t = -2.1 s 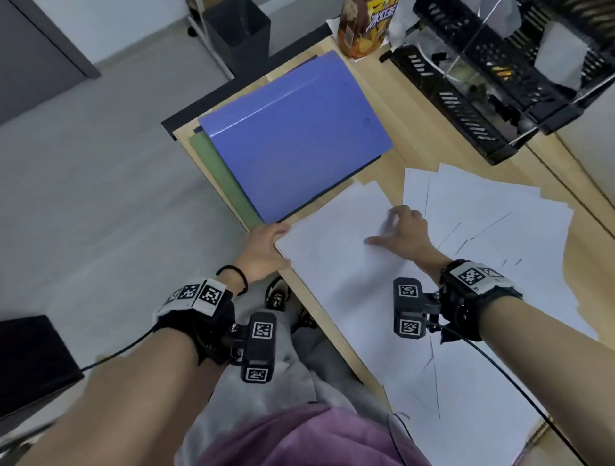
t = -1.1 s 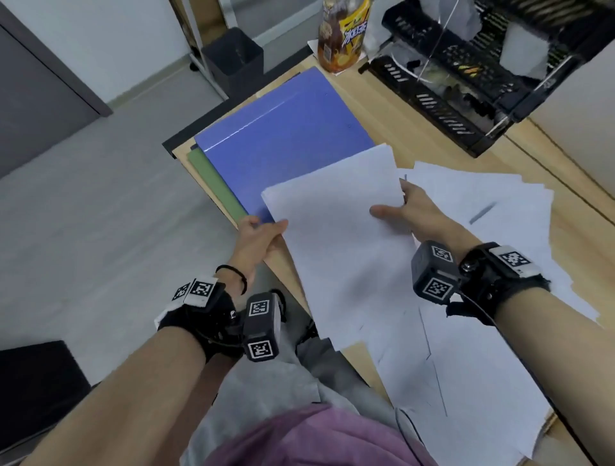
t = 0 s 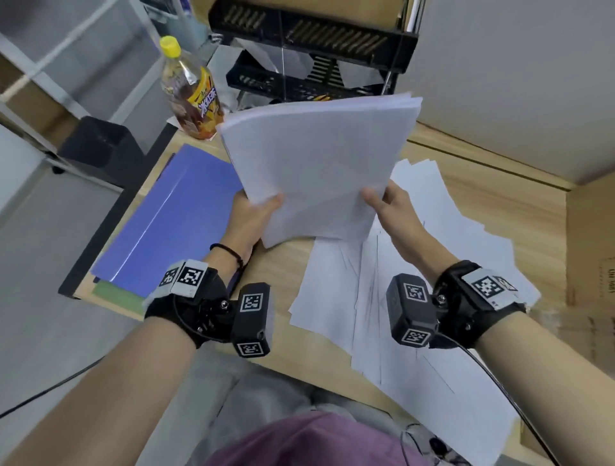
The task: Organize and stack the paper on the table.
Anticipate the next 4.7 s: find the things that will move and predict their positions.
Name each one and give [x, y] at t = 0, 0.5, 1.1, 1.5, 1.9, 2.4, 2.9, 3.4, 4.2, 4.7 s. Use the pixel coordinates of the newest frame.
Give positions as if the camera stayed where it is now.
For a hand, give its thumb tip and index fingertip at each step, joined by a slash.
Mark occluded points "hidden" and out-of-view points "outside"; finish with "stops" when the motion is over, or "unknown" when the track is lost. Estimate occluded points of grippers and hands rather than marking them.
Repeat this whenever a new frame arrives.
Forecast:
stack of white paper: [319, 168] [335, 178] [464, 292] [457, 273] [464, 264] [465, 271] [453, 280] [485, 265] [392, 254] [395, 225]
left hand: [286, 194]/[282, 181] [307, 186]/[303, 176] [396, 243]/[395, 237] [418, 248]/[408, 236] [399, 243]/[395, 243] [416, 258]/[398, 249] [414, 264]/[413, 266] [425, 253]/[411, 253] [364, 236]/[369, 214] [369, 210]/[372, 181]
right hand: [362, 188]/[357, 179] [372, 194]/[363, 195] [497, 318]/[493, 317] [486, 296]/[479, 290] [501, 279]/[493, 271] [498, 287]/[492, 277] [474, 299]/[470, 293] [506, 297]/[504, 285] [433, 269]/[437, 251] [449, 235]/[461, 216]

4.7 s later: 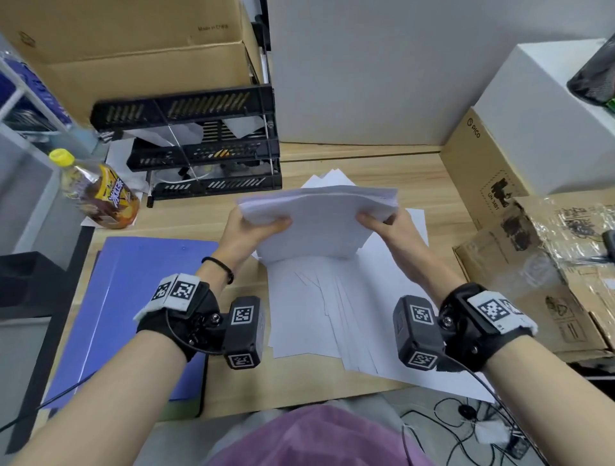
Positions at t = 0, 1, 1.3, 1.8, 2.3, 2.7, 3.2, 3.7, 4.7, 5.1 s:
stack of white paper: [315, 223] [313, 181] [309, 203] [314, 200] [367, 275] [367, 275] [370, 273] [383, 274] [335, 284] [330, 331]
fanned bunch of white sheets: hidden hidden hidden hidden [297, 224] [307, 217] [316, 203] [353, 175] [256, 148] [306, 262]
left hand: [289, 220]/[283, 197] [262, 204]/[270, 186] [260, 216]/[269, 197] [276, 219]/[281, 204] [271, 270]/[268, 268] [303, 260]/[270, 260] [314, 240]/[313, 243] [314, 205]/[309, 215] [231, 216]/[227, 212] [257, 290]/[257, 280]
right hand: [357, 213]/[360, 196] [360, 195]/[351, 180] [353, 211]/[345, 197] [355, 214]/[344, 215] [409, 270]/[402, 271] [405, 271]/[402, 271] [405, 264]/[398, 266] [422, 267]/[417, 266] [377, 277]/[369, 275] [372, 293]/[371, 299]

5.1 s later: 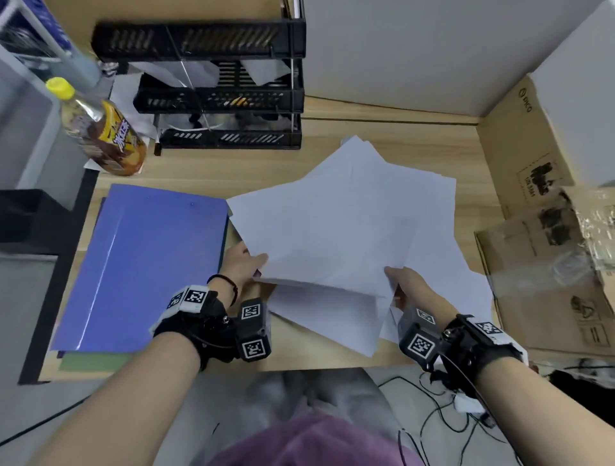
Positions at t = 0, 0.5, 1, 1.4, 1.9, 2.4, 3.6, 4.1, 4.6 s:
stack of white paper: [336, 303] [334, 295] [323, 253] [329, 248] [358, 175] [343, 200] [334, 184] [340, 164] [332, 176]
fanned bunch of white sheets: [322, 233] [301, 227] [316, 246] [326, 243] hidden hidden hidden hidden hidden
left hand: [267, 255]/[267, 245] [256, 238]/[259, 234] [281, 278]/[283, 270] [271, 261]/[270, 266] [303, 175]/[300, 167] [300, 200]/[296, 178] [288, 180]/[295, 155] [294, 145]/[299, 143] [302, 161]/[294, 142]
right hand: [385, 271]/[383, 276] [369, 280]/[379, 278] [368, 236]/[357, 255] [363, 260]/[366, 258] [388, 209]/[391, 191] [384, 211]/[385, 190] [383, 193]/[378, 174] [388, 163]/[384, 154] [380, 187]/[376, 165]

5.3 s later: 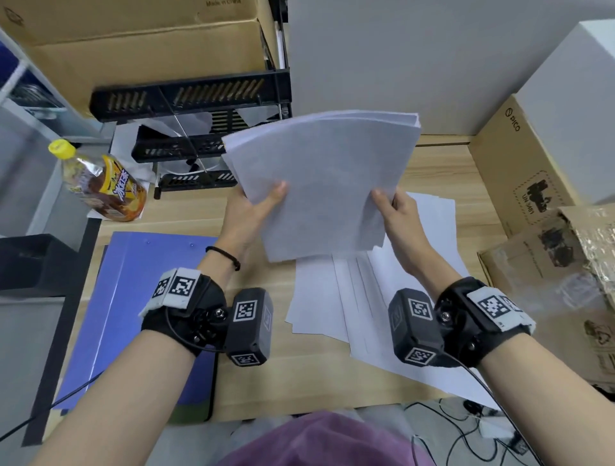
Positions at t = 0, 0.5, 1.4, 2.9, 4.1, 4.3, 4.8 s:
stack of white paper: [324, 184] [326, 192] [300, 277] [216, 240] stops
loose bundle of white sheets: [356, 300] [356, 300] [356, 300] [356, 300] [398, 277] [400, 271] [394, 264]
left hand: [285, 185]/[280, 174] [282, 211]/[283, 192] [261, 278]/[261, 266] [165, 296]/[168, 279] [366, 257]/[338, 249] [363, 261]/[351, 252] [361, 258]/[359, 247]
right hand: [373, 191]/[364, 182] [372, 214]/[359, 200] [334, 286]/[330, 283] [269, 284]/[255, 271] [405, 291]/[407, 270] [422, 274]/[427, 261] [411, 271]/[433, 266]

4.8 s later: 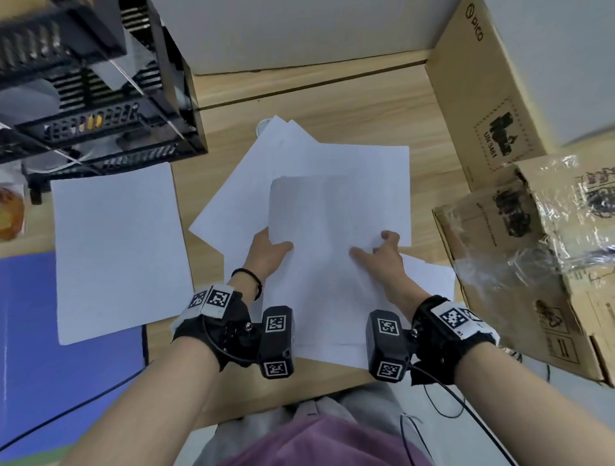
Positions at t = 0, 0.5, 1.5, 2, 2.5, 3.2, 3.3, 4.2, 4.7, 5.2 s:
loose bundle of white sheets: [319, 258] [313, 270] [254, 328] [246, 301] [232, 295] [329, 327] [327, 337] [332, 343] [283, 279] [279, 246]
left hand: [292, 243]/[291, 229] [284, 244]/[279, 236] [227, 310]/[223, 294] [218, 296]/[219, 278] [195, 284]/[196, 272] [289, 277]/[304, 282] [295, 277]/[306, 279] [309, 307]/[314, 295] [236, 254]/[240, 245] [220, 242]/[218, 233]
right hand: [354, 247]/[382, 233] [348, 259]/[351, 243] [301, 307]/[296, 300] [384, 305]/[388, 287] [360, 321]/[379, 285] [378, 286]/[358, 284] [387, 297]/[374, 293] [377, 333]/[390, 335] [342, 262]/[334, 262] [333, 223]/[341, 217]

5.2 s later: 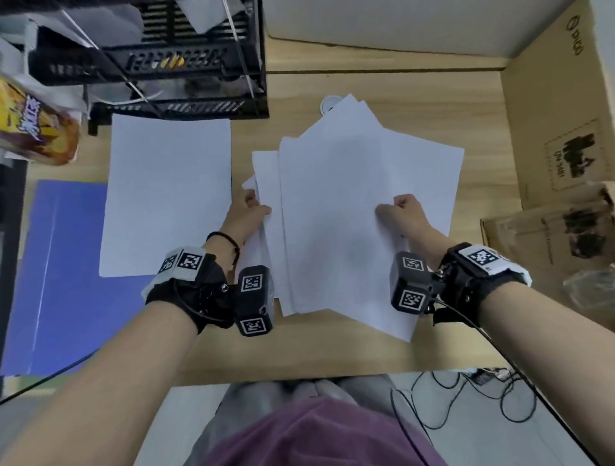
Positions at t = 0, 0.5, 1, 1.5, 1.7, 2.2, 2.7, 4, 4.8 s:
loose bundle of white sheets: [334, 223] [343, 228] [355, 251] [312, 275] [348, 280] [323, 297] [306, 296] [353, 291] [368, 270]
left hand: [270, 209]/[268, 200] [289, 204]/[282, 212] [271, 217]/[268, 229] [257, 253]/[262, 243] [252, 256]/[241, 221] [226, 249]/[242, 244] [239, 257]/[241, 244] [292, 268]/[285, 226] [276, 230]/[281, 221]
right hand: [385, 212]/[397, 207] [381, 212]/[388, 223] [403, 232]/[392, 230] [350, 242]/[346, 239] [382, 240]/[389, 213] [321, 242]/[317, 243] [301, 249]/[302, 231] [346, 258]/[362, 218] [391, 236]/[391, 231]

